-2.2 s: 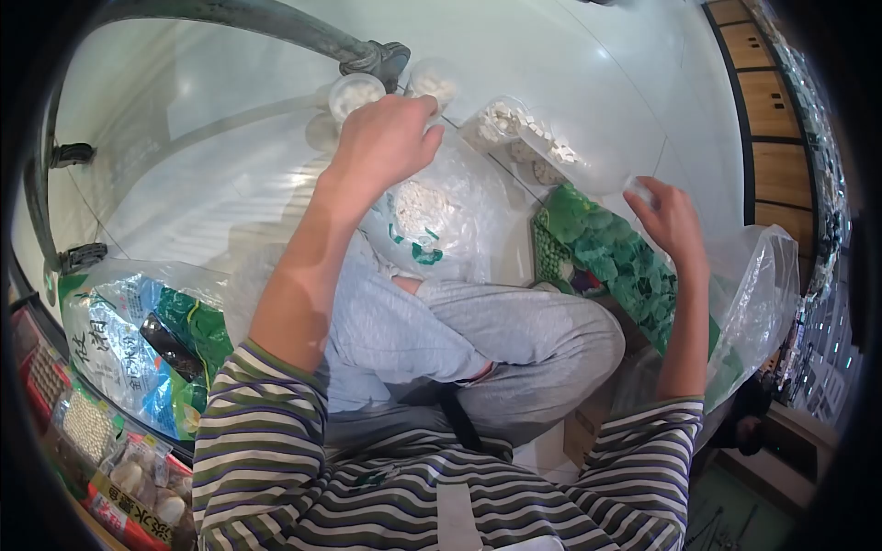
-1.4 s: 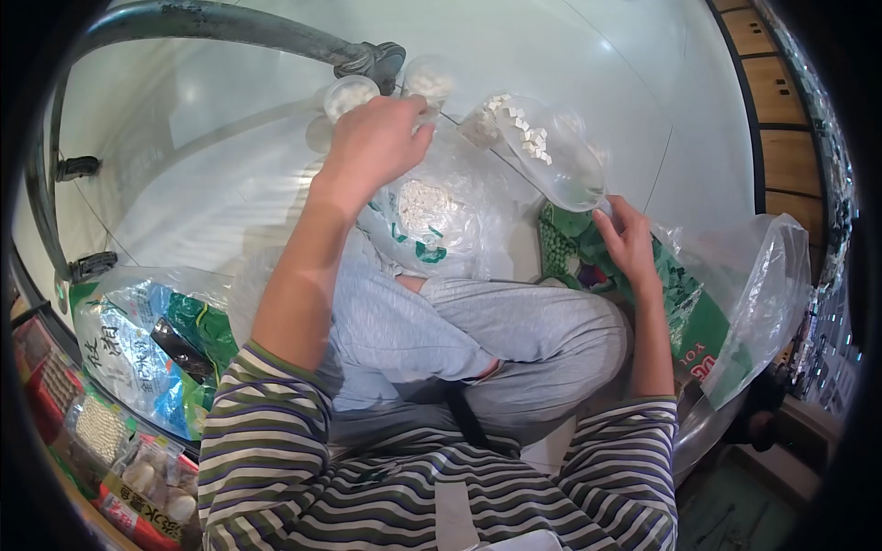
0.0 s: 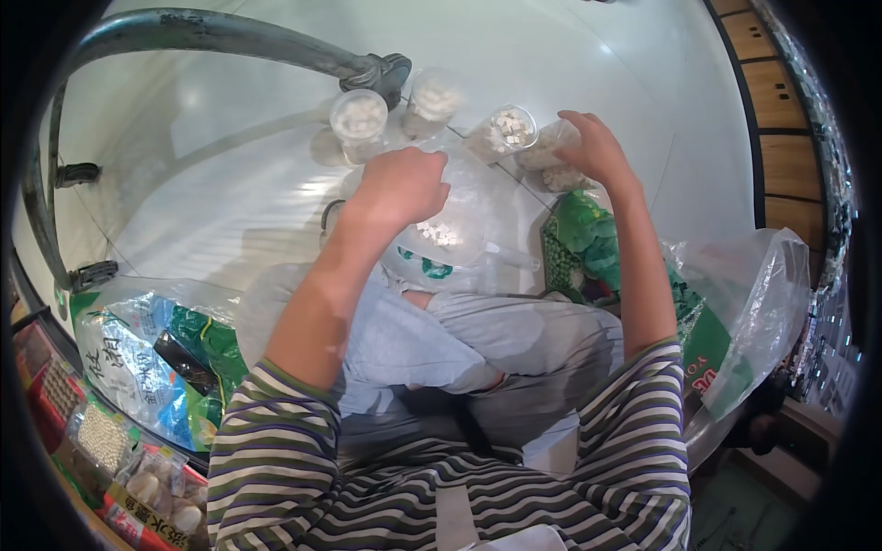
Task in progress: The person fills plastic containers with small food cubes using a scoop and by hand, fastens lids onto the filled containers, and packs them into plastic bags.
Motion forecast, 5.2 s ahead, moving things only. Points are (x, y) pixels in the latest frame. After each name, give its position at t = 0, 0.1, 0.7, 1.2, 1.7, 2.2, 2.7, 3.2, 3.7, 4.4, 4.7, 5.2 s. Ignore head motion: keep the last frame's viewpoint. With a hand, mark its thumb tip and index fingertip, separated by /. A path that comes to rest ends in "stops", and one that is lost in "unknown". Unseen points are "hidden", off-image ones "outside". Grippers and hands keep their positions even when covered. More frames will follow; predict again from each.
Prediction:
clear plastic scoop: (452, 231) (452, 231) (452, 231) (451, 227) (472, 221) (453, 220) (452, 225) (451, 230) stops
clear plastic bag with green print holding food cubes: (444, 227) (444, 228) (421, 230) (459, 221) (454, 218) (470, 202) (470, 181) (448, 184) (436, 199) (429, 233) stops
clear plastic jar of white cubes: (503, 134) (503, 134) (503, 134) (503, 134) (503, 134) (503, 134) (503, 134) (503, 134) (503, 134) (497, 159) (498, 166) (498, 168)
clear round plastic lid: hidden hidden hidden hidden hidden hidden (457, 60) (458, 42) (515, 121) (503, 146) (501, 155) (506, 159)
left hand: (439, 187)/(428, 175) (439, 188)/(428, 176) (430, 201)/(428, 205) (399, 178)/(394, 166) (383, 191)/(381, 186) (402, 180)/(398, 171) (465, 187)/(458, 175) (458, 193)/(454, 179) (470, 173)/(467, 149) (504, 186)/(489, 135) (503, 188)/(493, 138) (496, 191)/(491, 147)
right hand: (563, 150)/(563, 115) (564, 150)/(566, 117) (497, 190)/(505, 180) (479, 248)/(495, 242) (506, 225)/(514, 230) (482, 228)/(485, 221) (459, 70)/(448, 49) (455, 55)/(459, 30) (512, 146)/(535, 136) (493, 171)/(495, 131) (481, 183)/(498, 144) (502, 186)/(514, 142)

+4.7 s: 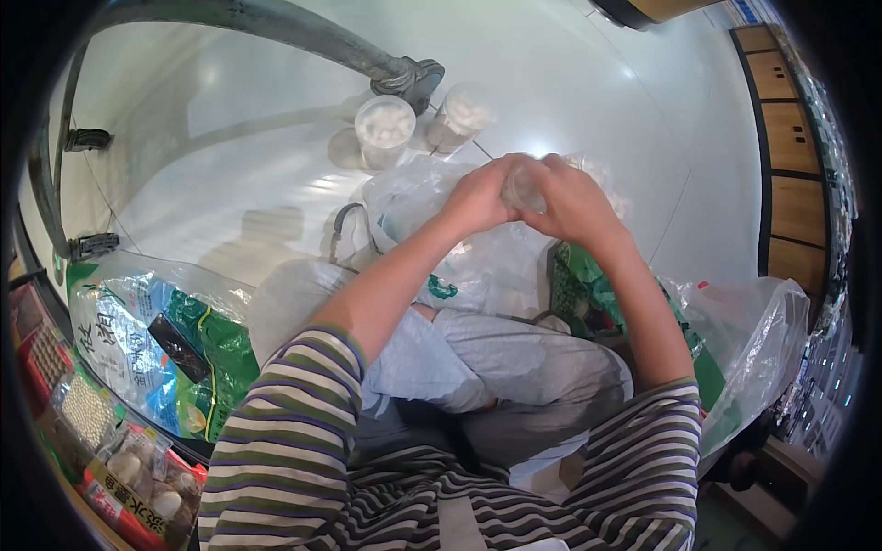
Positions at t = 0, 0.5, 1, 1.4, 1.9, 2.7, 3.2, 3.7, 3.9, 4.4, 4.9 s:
clear plastic jar of white cubes: (521, 190) (521, 192) (522, 162) (547, 154) stops
clear plastic jar of white cubes: (460, 118) (460, 118) (460, 118) (456, 125) (461, 150) (470, 157) (501, 157) (536, 225) (497, 375) (498, 326) (500, 314)
clear round plastic lid: (531, 185) (532, 186) (549, 150) (552, 147) stops
clear round plastic lid: (469, 106) (469, 106) (469, 106) (463, 110) (472, 142) (484, 153) (518, 150) (571, 219) (578, 369) (572, 336) (567, 269)
left hand: (523, 213)/(519, 161) (516, 214)/(516, 170) (489, 202)/(474, 164) (482, 155)/(425, 109) (482, 170)/(463, 130) (484, 186)/(473, 134) (532, 189)/(515, 129) (550, 282)/(568, 206) (495, 412)/(583, 365) (515, 388)/(569, 319) (493, 377)/(573, 308)
right hand: (507, 209)/(526, 170) (523, 212)/(541, 168) (536, 177)/(548, 127) (460, 131)/(452, 84) (468, 159)/(478, 128) (475, 175)/(482, 138) (513, 175)/(517, 131) (554, 243)/(577, 189) (581, 417)/(562, 329) (596, 371)/(602, 290) (581, 343)/(594, 229)

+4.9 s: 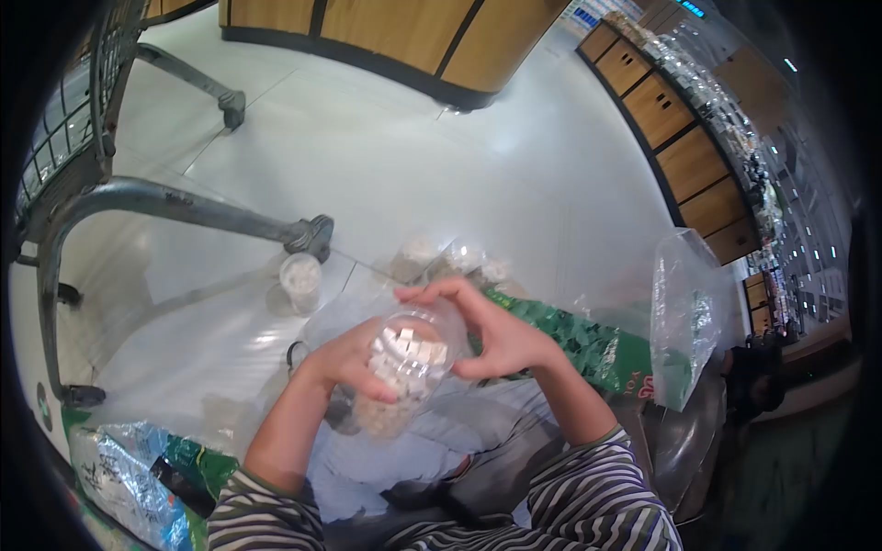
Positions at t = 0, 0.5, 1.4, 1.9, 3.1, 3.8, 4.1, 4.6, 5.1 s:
clear plastic scoop: hidden (390, 354) (412, 357) (439, 319) (471, 257) (449, 332) (403, 343) (418, 353) (418, 353)
clear plastic jar of white cubes: (400, 372) (344, 278) (318, 257) (342, 276) (380, 286) (360, 269) (369, 274) stops
clear round plastic lid: (430, 328) (324, 233) (301, 218) (333, 234) (370, 243) (342, 225) (354, 228) stops
left hand: (392, 399)/(437, 347) (383, 287)/(349, 252) (344, 274)/(311, 234) (356, 302)/(337, 249) (393, 320)/(371, 259) (380, 294)/(349, 245) (387, 302)/(358, 251) stops
right hand: (450, 365)/(420, 295) (440, 372)/(441, 360) (478, 347)/(472, 347) (513, 331)/(508, 331) (597, 255)/(597, 242) (520, 331)/(526, 327) (460, 360)/(462, 355) (381, 373)/(376, 364) (389, 367)/(387, 364)

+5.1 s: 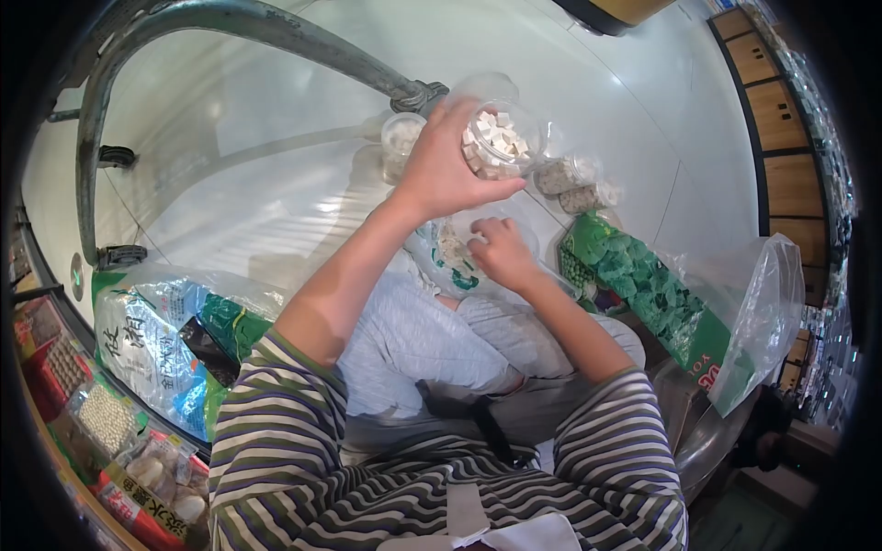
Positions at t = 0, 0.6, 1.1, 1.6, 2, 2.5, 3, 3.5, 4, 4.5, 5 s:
clear plastic jar of white cubes: (496, 145) (548, 243) (534, 245) (516, 247) (522, 244) (527, 245) (527, 249) (535, 201) stops
clear round plastic lid: (485, 91) (577, 186) (585, 222) (550, 238) (545, 236) (549, 236) (547, 241) (579, 219) (576, 213) (569, 216) (574, 222)
left hand: (511, 181)/(489, 112) (543, 271)/(559, 210) (548, 272)/(559, 219) (537, 280)/(549, 226) (536, 272)/(541, 220) (537, 270)/(541, 216) (545, 273)/(547, 222) (541, 205)/(531, 162) (534, 164)/(522, 152) (510, 174)/(505, 171) (508, 162)/(498, 155)
right hand: (478, 255)/(476, 252) (589, 193)/(591, 175) (594, 235)/(603, 194) (549, 252)/(563, 214) (553, 235)/(564, 216) (556, 235)/(562, 213) (549, 236)/(558, 219) (588, 191)/(560, 200) (597, 192)/(579, 179) (591, 195)/(581, 188) (585, 195)/(561, 207)

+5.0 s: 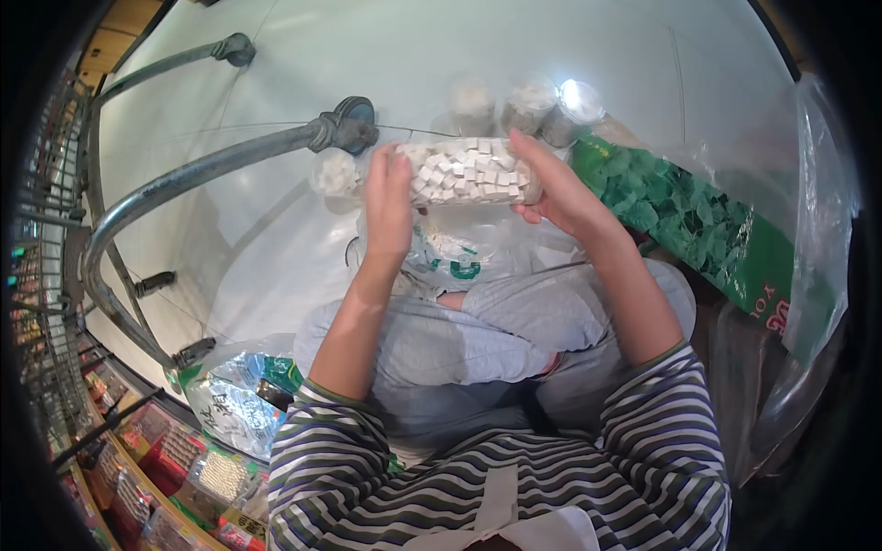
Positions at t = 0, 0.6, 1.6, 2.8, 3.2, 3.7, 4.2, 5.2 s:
clear plastic scoop: (507, 242) (507, 242) (498, 227) (499, 198) (485, 159) (518, 95) (545, 65) (511, 187)
clear plastic bag with green print holding food cubes: (455, 248) (455, 248) (455, 248) (462, 248) (447, 237) (443, 231) (451, 260) (478, 247)
clear plastic jar of white cubes: (464, 171) (380, 138) (390, 120) stops
clear round plastic lid: (529, 171) (385, 104) stops
left hand: (398, 158)/(404, 147) (293, 153)/(305, 138) (394, 192)/(401, 157) (358, 227)/(357, 233) (343, 227)/(355, 218) (354, 222)/(366, 219) (350, 265)/(373, 270) (397, 273)/(389, 270)
right hand: (507, 140)/(495, 166) (367, 127)/(373, 81) (597, 284)/(602, 270) (577, 250)/(583, 235) (539, 228)/(546, 215) (516, 189)/(509, 185) (526, 168)/(516, 165) (561, 291)/(563, 277)

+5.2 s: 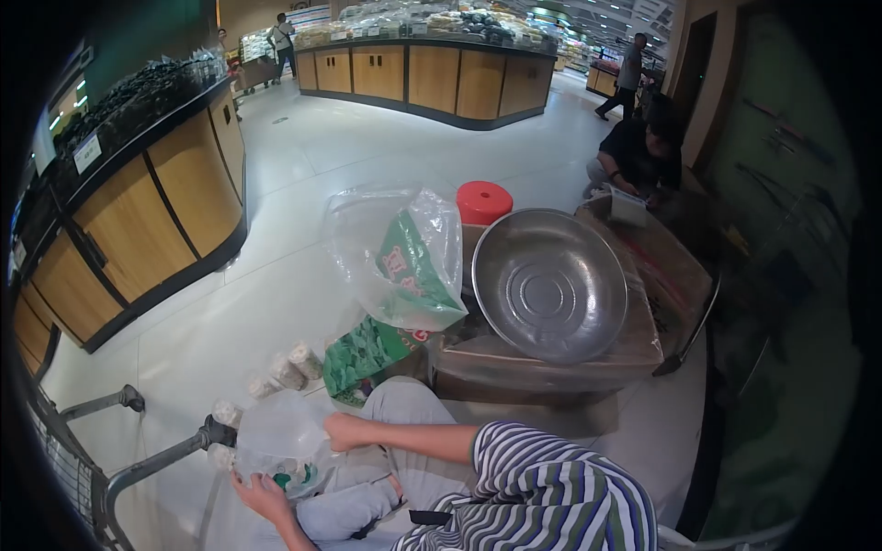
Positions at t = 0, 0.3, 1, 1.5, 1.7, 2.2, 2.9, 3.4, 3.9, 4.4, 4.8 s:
clear plastic scoop: (303, 416) (256, 390) (228, 362) (230, 406) (234, 389) (269, 365) (240, 396) (277, 372) (283, 383) (261, 448) (284, 389)
clear plastic bag with green print holding food cubes: (285, 448) (268, 455) (258, 469) (274, 498) (272, 497) (247, 485) (272, 476) (252, 462) (285, 435) (283, 460) (269, 454)
left hand: (261, 478)/(256, 478) (231, 474)/(227, 471) (251, 485)/(250, 500) (297, 476)/(279, 467) (277, 472)/(276, 472) (225, 448)/(223, 435) (255, 442)/(252, 433) (300, 494)/(230, 474) (307, 460)/(285, 449) (320, 463)/(316, 453) (289, 462)/(284, 463)
right hand: (338, 440)/(338, 434) (282, 425)/(290, 429) (267, 410)/(271, 414) (270, 451)/(271, 454) (273, 439)/(265, 436) (303, 416)/(298, 413) (270, 455)/(262, 449) (307, 421)/(297, 412) (306, 419)/(301, 415) (312, 458)/(306, 460) (306, 434)/(296, 431)

